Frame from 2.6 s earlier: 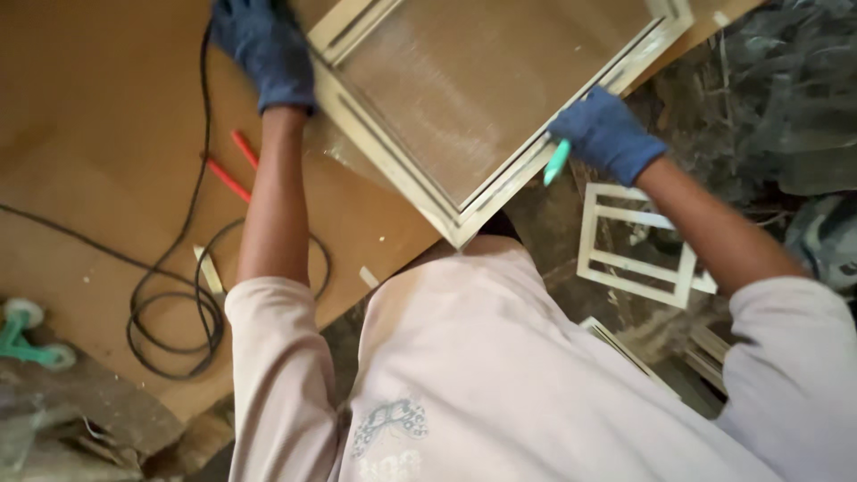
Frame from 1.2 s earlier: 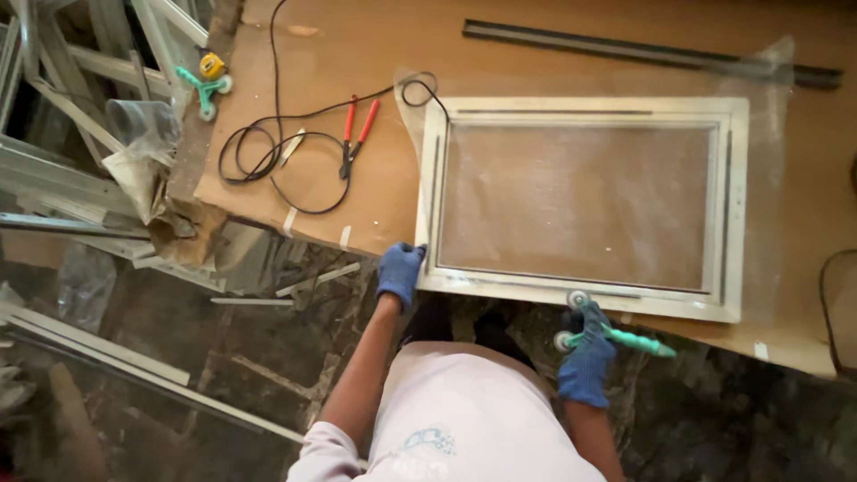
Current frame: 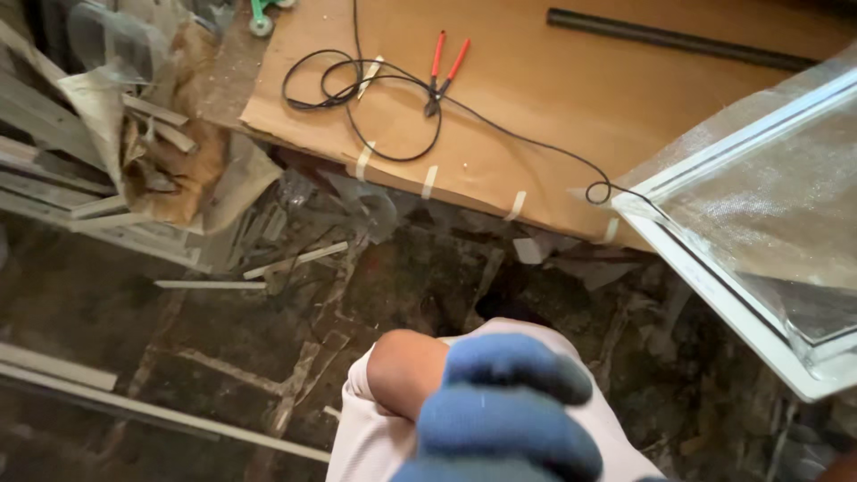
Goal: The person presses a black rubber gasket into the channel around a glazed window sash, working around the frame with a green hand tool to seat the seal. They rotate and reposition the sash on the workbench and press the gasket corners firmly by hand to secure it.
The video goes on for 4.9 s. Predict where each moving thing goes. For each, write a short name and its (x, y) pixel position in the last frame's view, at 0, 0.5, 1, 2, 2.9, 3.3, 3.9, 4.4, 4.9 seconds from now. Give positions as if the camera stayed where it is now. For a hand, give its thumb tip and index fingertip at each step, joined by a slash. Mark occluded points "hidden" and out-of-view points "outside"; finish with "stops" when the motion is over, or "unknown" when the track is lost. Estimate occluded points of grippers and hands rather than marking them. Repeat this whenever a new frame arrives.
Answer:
white window sash with mesh: hidden hidden hidden (503, 190) (482, 210) (627, 186) (704, 210) (726, 161) (618, 131)
green spline roller tool: hidden hidden hidden (656, 292) outside (777, 244) (852, 218) outside (670, 23)
black rubber gasket cord: (375, 100) (375, 100) (396, 110) (383, 98) (383, 98) (383, 98) (383, 98) (383, 98) (591, 253)
left hand: (592, 292)/(597, 263) (563, 182)/(575, 185) (586, 219)/(611, 217) (414, 238)/(415, 226) (422, 283)/(434, 278) (515, 273)/(525, 269) (711, 403)/(706, 406) (555, 243)/(569, 241) (592, 253)/(599, 250)

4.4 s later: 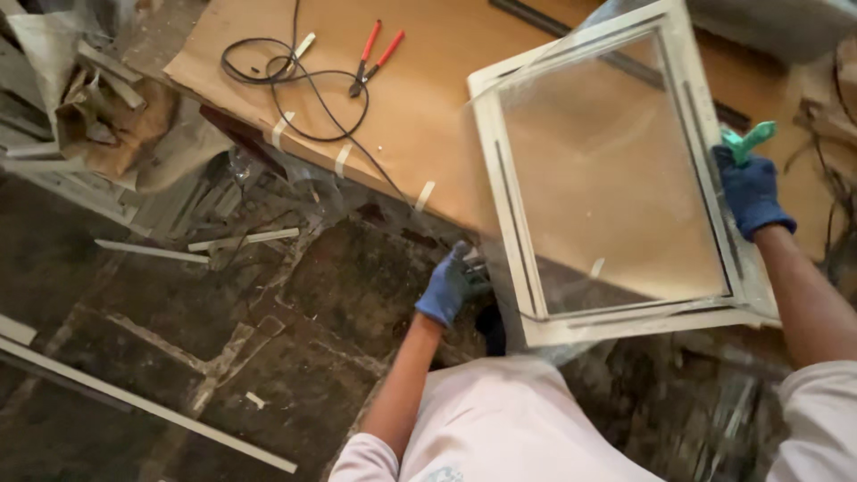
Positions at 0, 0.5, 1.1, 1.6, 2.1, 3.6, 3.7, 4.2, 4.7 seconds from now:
white window sash with mesh: (609, 181) (539, 144) (575, 174) stops
green spline roller tool: (743, 142) (592, 52) (703, 149) (686, 229) (655, 250) (624, 226) (627, 218) (634, 221) (622, 224)
black rubber gasket cord: (301, 87) (492, 260) (409, 267) (532, 274) (583, 269) (594, 270) stops
left hand: (458, 245)/(475, 246) (495, 261)/(503, 259) (419, 265)/(421, 266) (525, 263)/(517, 254) (598, 274)/(575, 269) (579, 265)/(579, 282) (578, 264)/(579, 282) (582, 262)/(581, 279) (580, 261)/(576, 268)
right hand: (707, 134)/(715, 154) (578, 57)/(589, 64) (684, 155)/(652, 148) (660, 245)/(654, 227) (635, 250)/(614, 246) (613, 251)/(614, 246) (613, 248)/(612, 246) (613, 245)/(611, 245) (602, 249)/(608, 249)

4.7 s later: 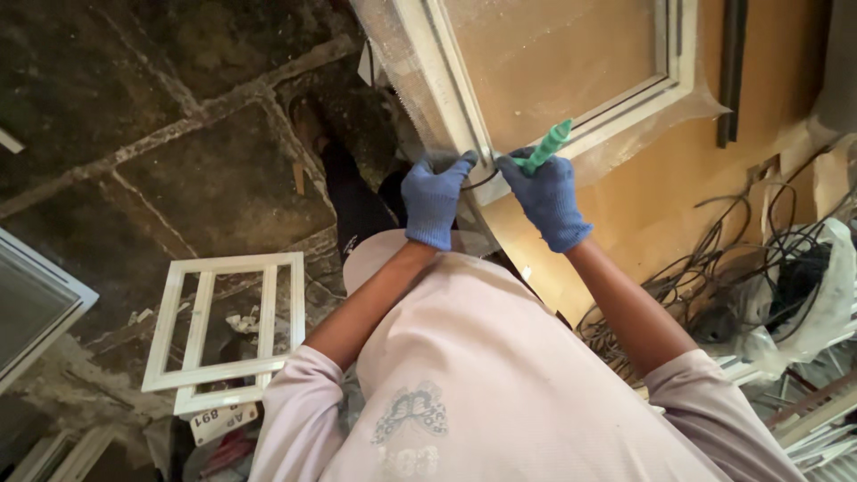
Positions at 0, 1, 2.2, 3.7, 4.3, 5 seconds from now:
green spline roller tool: (542, 150) (549, 151) (535, 108) (530, 191) (515, 176) (515, 165)
black rubber gasket cord: (475, 182) (475, 183) (464, 171) (471, 83) (467, 80) (466, 60)
left hand: (470, 157)/(460, 161) (467, 155)/(450, 171) (458, 131)/(441, 139) (484, 66)/(482, 66) (479, 57)/(464, 59) (477, 41)/(469, 47)
right hand: (501, 161)/(506, 166) (506, 163)/(506, 166) (491, 128)/(495, 126) (496, 188)/(502, 179) (493, 180)/(500, 181) (482, 158)/(492, 162)

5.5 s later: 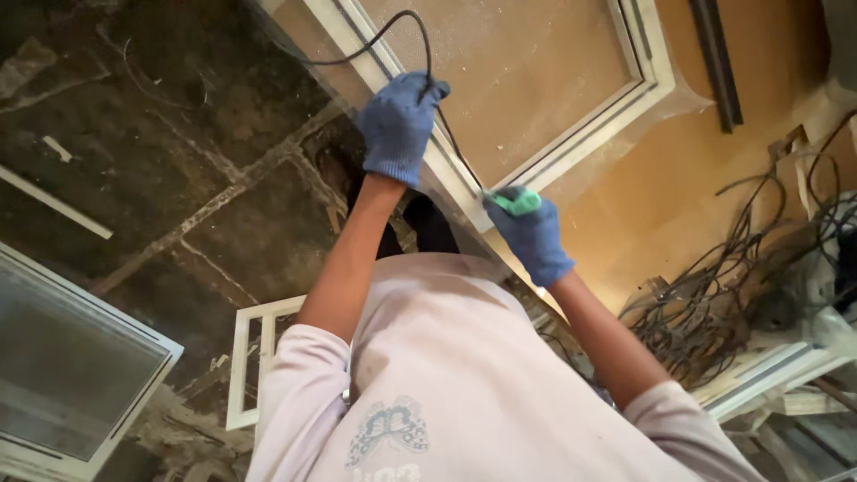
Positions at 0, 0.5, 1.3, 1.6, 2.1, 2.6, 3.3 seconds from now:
green spline roller tool: (516, 202) (512, 175) (509, 183) (512, 180) (552, 172) (517, 122) (485, 76)
black rubber gasket cord: (434, 94) (432, 82) (407, 68) (394, 59) (385, 122) (426, 134) (437, 120)
left hand: (441, 85)/(431, 85) (426, 62)/(416, 50) (409, 65)/(398, 63) (400, 50)/(393, 47) (338, 111)/(333, 112) (413, 173)/(419, 135) (440, 169)/(438, 123)
right hand: (481, 197)/(493, 192) (479, 180)/(486, 174) (479, 181)/(490, 178) (480, 181)/(489, 178) (494, 168)/(500, 163) (472, 141)/(483, 135) (447, 111)/(458, 110)

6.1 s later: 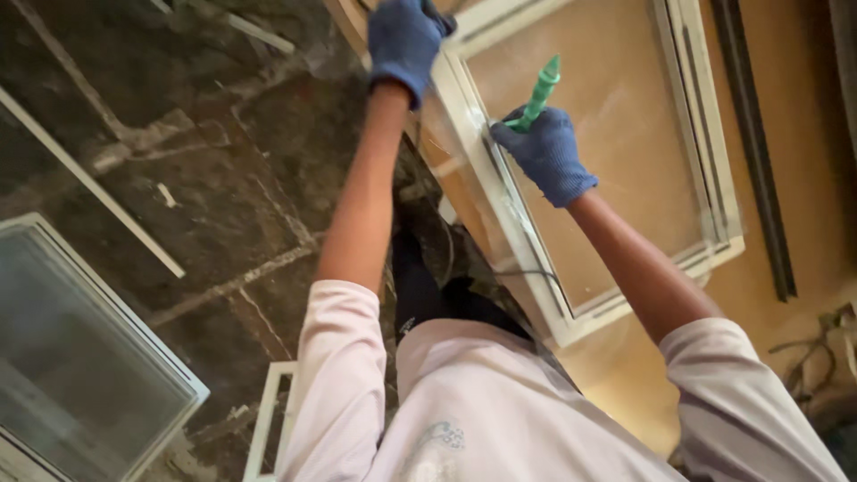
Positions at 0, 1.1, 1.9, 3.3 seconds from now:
white window sash with mesh: (583, 147) (601, 150) stops
green spline roller tool: (536, 100) outside (729, 291) (585, 365)
black rubber gasket cord: (502, 273) (502, 273) (488, 269) (497, 245)
left hand: (458, 11)/(429, 17) outside (466, 257)/(468, 264) (469, 223)/(473, 237)
right hand: (499, 129)/(506, 131) (458, 42)/(478, 56) (681, 283)/(670, 274) (567, 364)/(569, 348)

